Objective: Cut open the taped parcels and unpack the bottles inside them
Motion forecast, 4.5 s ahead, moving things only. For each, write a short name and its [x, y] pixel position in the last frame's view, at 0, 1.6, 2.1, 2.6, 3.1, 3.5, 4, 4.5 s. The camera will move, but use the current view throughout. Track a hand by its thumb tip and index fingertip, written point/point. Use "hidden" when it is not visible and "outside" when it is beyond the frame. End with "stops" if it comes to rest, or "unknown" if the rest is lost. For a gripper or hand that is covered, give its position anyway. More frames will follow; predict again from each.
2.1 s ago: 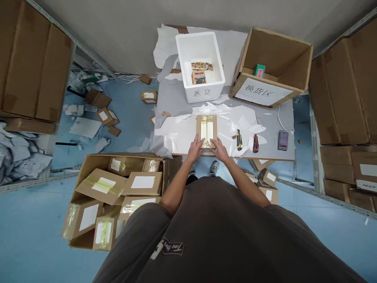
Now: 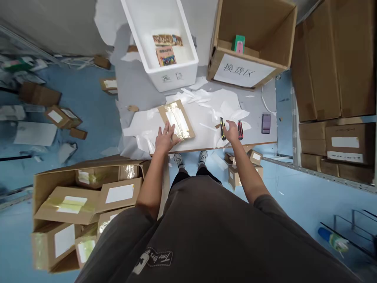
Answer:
yellow and black utility knife: [223, 129] hidden [193, 140] [209, 138] [207, 130] [204, 129] [211, 137] [210, 131]
left hand: [180, 140]/[173, 125] [179, 127]/[165, 111] [178, 128]/[162, 110] [177, 130]/[161, 123] [186, 134]/[189, 122] [190, 139]/[189, 125] [191, 140]/[190, 125] [188, 127]/[188, 116]
right hand: [223, 126]/[224, 120] [173, 125]/[174, 115] [196, 145]/[195, 142] [203, 134]/[205, 134] [200, 123]/[204, 126] [200, 127]/[202, 129] [199, 135]/[205, 137] [204, 130]/[203, 129]

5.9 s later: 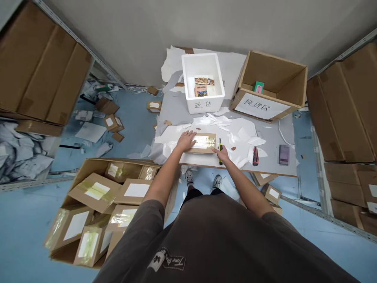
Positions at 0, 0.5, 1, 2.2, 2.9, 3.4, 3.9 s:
small taped cardboard parcel: [200, 143] [198, 144] [198, 144] [193, 146] stops
yellow and black utility knife: hidden [213, 130] [213, 152] [216, 151] [220, 158] [218, 166] [221, 157]
left hand: [196, 141]/[197, 133] [193, 148]/[187, 145] [190, 154]/[196, 155] [202, 158]/[203, 145] [202, 159]/[204, 145] [201, 159]/[203, 146] [201, 151]/[204, 139]

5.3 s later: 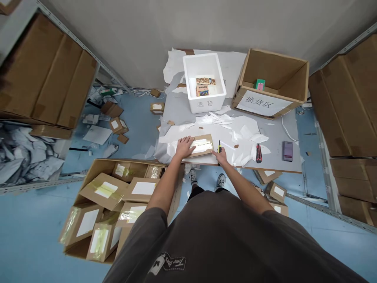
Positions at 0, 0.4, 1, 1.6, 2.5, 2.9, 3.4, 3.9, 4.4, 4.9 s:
small taped cardboard parcel: [198, 146] [207, 146] [205, 143] [202, 143] [205, 142] [204, 143] [207, 142] stops
yellow and black utility knife: [219, 151] [221, 135] [222, 150] [218, 149] [216, 151] [215, 143] [216, 148] [218, 153] [220, 157] [228, 153]
left hand: [195, 146]/[194, 138] [208, 155]/[200, 147] [203, 150]/[201, 146] [195, 146]/[196, 148] unknown
right hand: [210, 148]/[218, 148] [213, 132]/[220, 132] [214, 148]/[218, 148] [212, 146]/[216, 147] [211, 143]/[212, 146] [211, 137]/[212, 137] [203, 133]/[205, 133] [203, 143]/[205, 137] [220, 163]/[220, 162] [221, 148]/[226, 149]

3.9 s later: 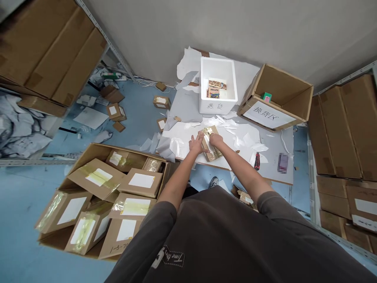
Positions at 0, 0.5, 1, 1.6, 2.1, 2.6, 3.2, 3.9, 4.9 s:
small taped cardboard parcel: [211, 143] [213, 143] [212, 141] [205, 137] [203, 141] stops
yellow and black utility knife: [222, 155] [222, 160] [231, 156] [225, 146] [227, 150] [228, 161] [231, 165] [227, 152] [228, 152]
left hand: [211, 152]/[204, 133] [210, 151]/[204, 132] [210, 156]/[217, 150] [207, 150]/[211, 143] [210, 154]/[214, 145] [209, 155]/[214, 142] [212, 148]/[215, 140] stops
right hand: [208, 143]/[210, 138] [222, 165]/[222, 164] [225, 151]/[229, 153] [219, 142]/[223, 141] [224, 143]/[224, 146] [220, 154]/[222, 157] [224, 158]/[226, 162] [223, 153]/[222, 150] [224, 153]/[223, 149]

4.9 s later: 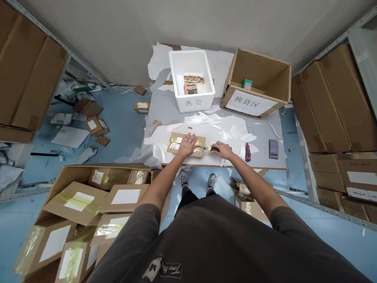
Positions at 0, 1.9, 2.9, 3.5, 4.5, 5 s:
yellow and black utility knife: [214, 149] [208, 135] [214, 149] [214, 153] [217, 163] [218, 154]
left hand: [197, 145]/[198, 137] [183, 154]/[184, 148] [199, 160]/[198, 146] [199, 160]/[199, 145] [201, 159]/[200, 143] [198, 147]/[201, 138]
right hand: [211, 151]/[209, 147] [198, 135]/[205, 134] [209, 142]/[211, 145] [210, 152]/[212, 155] [208, 159]/[212, 162] [215, 151]/[214, 154]

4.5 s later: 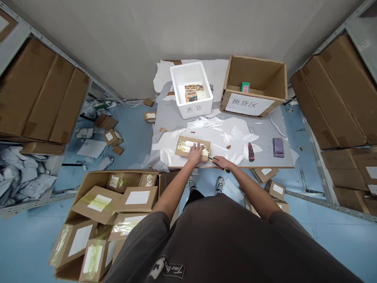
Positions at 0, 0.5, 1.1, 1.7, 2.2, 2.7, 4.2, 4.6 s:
small taped cardboard parcel: [193, 149] [193, 148] [193, 150] [193, 153] [193, 153] [192, 151] [184, 153] [184, 150]
yellow and black utility knife: [220, 164] [220, 155] [223, 151] [230, 151] [230, 148] stops
left hand: [205, 160]/[203, 145] [202, 150]/[204, 141] [201, 150]/[202, 143] [201, 150]/[199, 144] [201, 149]/[199, 143] [194, 146]/[194, 141] [183, 170]/[183, 160] [187, 167]/[186, 165]
right hand: [211, 161]/[215, 163] [217, 152]/[217, 155] [216, 152]/[216, 149] [233, 143]/[233, 149] [231, 142]/[231, 145] [201, 146]/[208, 146] [195, 148]/[200, 144] [182, 153]/[179, 150]

